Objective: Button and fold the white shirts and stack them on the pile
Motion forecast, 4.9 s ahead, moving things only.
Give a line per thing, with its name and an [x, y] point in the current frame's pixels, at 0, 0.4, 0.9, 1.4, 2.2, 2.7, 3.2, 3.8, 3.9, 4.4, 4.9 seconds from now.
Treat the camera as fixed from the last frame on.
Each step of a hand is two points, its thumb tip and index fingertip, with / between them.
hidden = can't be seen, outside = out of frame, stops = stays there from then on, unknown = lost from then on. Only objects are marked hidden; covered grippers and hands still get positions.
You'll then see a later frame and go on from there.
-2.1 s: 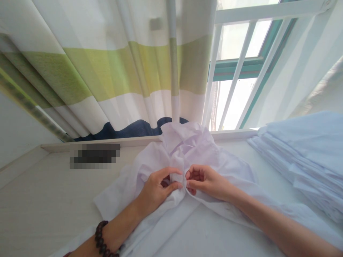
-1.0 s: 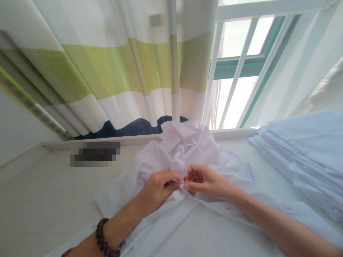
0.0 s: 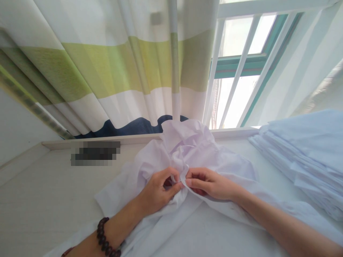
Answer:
white button-up shirt: [185, 194] [185, 195] [185, 195] [184, 194] [184, 193] [185, 184] [183, 169] [185, 156] [186, 156] [190, 171] [198, 186]
left hand: [182, 184]/[177, 184] [184, 182]/[183, 188] [179, 185]/[183, 191] [181, 182]/[183, 188] [172, 173]/[169, 159] [176, 159]/[176, 145] [176, 139]/[174, 131] [173, 109]/[170, 110] [173, 109]/[170, 105] [168, 157]/[165, 151] [192, 176]/[185, 161]
right hand: [186, 183]/[193, 190] [184, 184]/[188, 191] [185, 187]/[184, 192] [183, 180]/[190, 188] [191, 152]/[194, 162] [199, 148]/[196, 138] [192, 130]/[192, 133] [194, 101]/[195, 106] [196, 102]/[198, 101] [210, 148]/[208, 133] [238, 161]/[229, 159]

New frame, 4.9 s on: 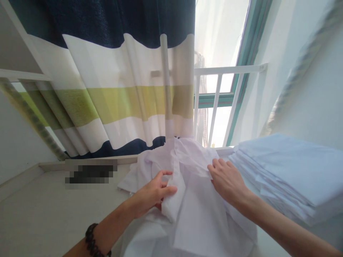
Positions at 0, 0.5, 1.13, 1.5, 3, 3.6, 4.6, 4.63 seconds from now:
white button-up shirt: [185, 198] [186, 195] [179, 187] [180, 186] [180, 188] [180, 190] stops
left hand: [178, 186]/[175, 177] [181, 173]/[174, 173] [176, 180]/[173, 178] [178, 184]/[176, 180] [179, 184]/[178, 184] [179, 185]/[181, 185] [178, 184]/[180, 187] [178, 184]/[180, 188]
right hand: [217, 176]/[211, 174] [195, 179]/[191, 175] [179, 178]/[183, 182] [180, 180]/[183, 183] [180, 181]/[181, 186] [180, 182]/[181, 186] [181, 187]/[181, 186] [181, 188]/[181, 186]

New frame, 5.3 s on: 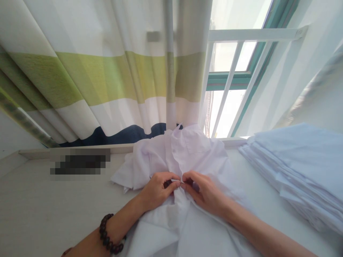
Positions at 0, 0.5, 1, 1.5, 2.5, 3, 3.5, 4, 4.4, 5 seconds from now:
left hand: [180, 182]/[182, 184] [181, 181]/[182, 182] [181, 181]/[183, 182] [182, 181]/[183, 183] [181, 178]/[180, 178] [181, 179]/[180, 178] [182, 185]/[180, 186] [180, 180]/[177, 181] [180, 182]/[175, 184] [180, 185]/[180, 180]
right hand: [185, 185]/[183, 186] [186, 181]/[183, 184] [186, 182]/[183, 184] [186, 182]/[184, 184] [185, 185]/[178, 186] [186, 177]/[184, 178] [186, 179]/[185, 179] [184, 188]/[186, 182] stops

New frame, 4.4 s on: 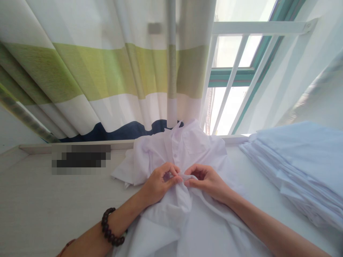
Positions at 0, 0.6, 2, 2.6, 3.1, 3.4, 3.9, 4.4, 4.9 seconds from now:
left hand: [180, 178]/[175, 180] [181, 180]/[181, 176] [179, 178]/[182, 183] [180, 181]/[182, 184] [182, 183]/[180, 182] stops

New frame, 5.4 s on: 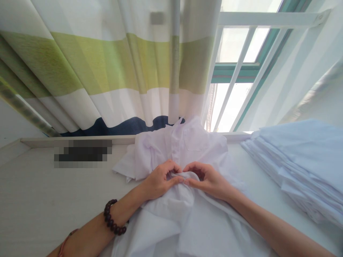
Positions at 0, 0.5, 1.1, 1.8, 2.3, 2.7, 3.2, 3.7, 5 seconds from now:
white button-up shirt: [184, 187] [184, 187] [184, 187] [182, 186] [177, 186] [179, 191] [183, 187] [183, 177] [179, 166]
left hand: [182, 178]/[181, 176] [184, 180]/[182, 177] [183, 176]/[181, 174] [180, 175]/[180, 176] [175, 173]/[176, 174] [176, 176]/[177, 176] [177, 182]/[183, 182] [178, 184]/[183, 184] [175, 157]/[175, 153]
right hand: [184, 181]/[183, 174] [186, 181]/[185, 176] [186, 178]/[184, 174] [185, 177]/[185, 179] [185, 185]/[181, 180] [188, 196]/[194, 199] [186, 186]/[186, 189] [186, 188]/[187, 195] [189, 153]/[188, 154]

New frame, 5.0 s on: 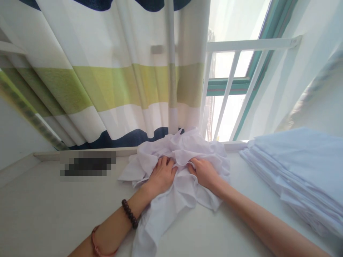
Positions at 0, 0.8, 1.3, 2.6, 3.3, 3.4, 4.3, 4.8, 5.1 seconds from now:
white button-up shirt: [180, 177] [184, 190] [191, 193] [186, 191] [184, 188] [184, 189] [186, 190] stops
left hand: [175, 167]/[176, 164] [174, 167]/[173, 167] [184, 199]/[170, 200] [179, 198]/[179, 195] [192, 212]/[194, 206] [192, 211]/[192, 206] [186, 214]/[192, 215] [188, 226]/[195, 227] [190, 221]/[192, 221]
right hand: [189, 164]/[188, 164] [199, 176]/[199, 184] [206, 206]/[196, 200] [202, 204]/[193, 201] [190, 218]/[184, 209] [193, 214]/[190, 212] [196, 205]/[193, 205] [199, 218]/[199, 218] [199, 217]/[200, 215]

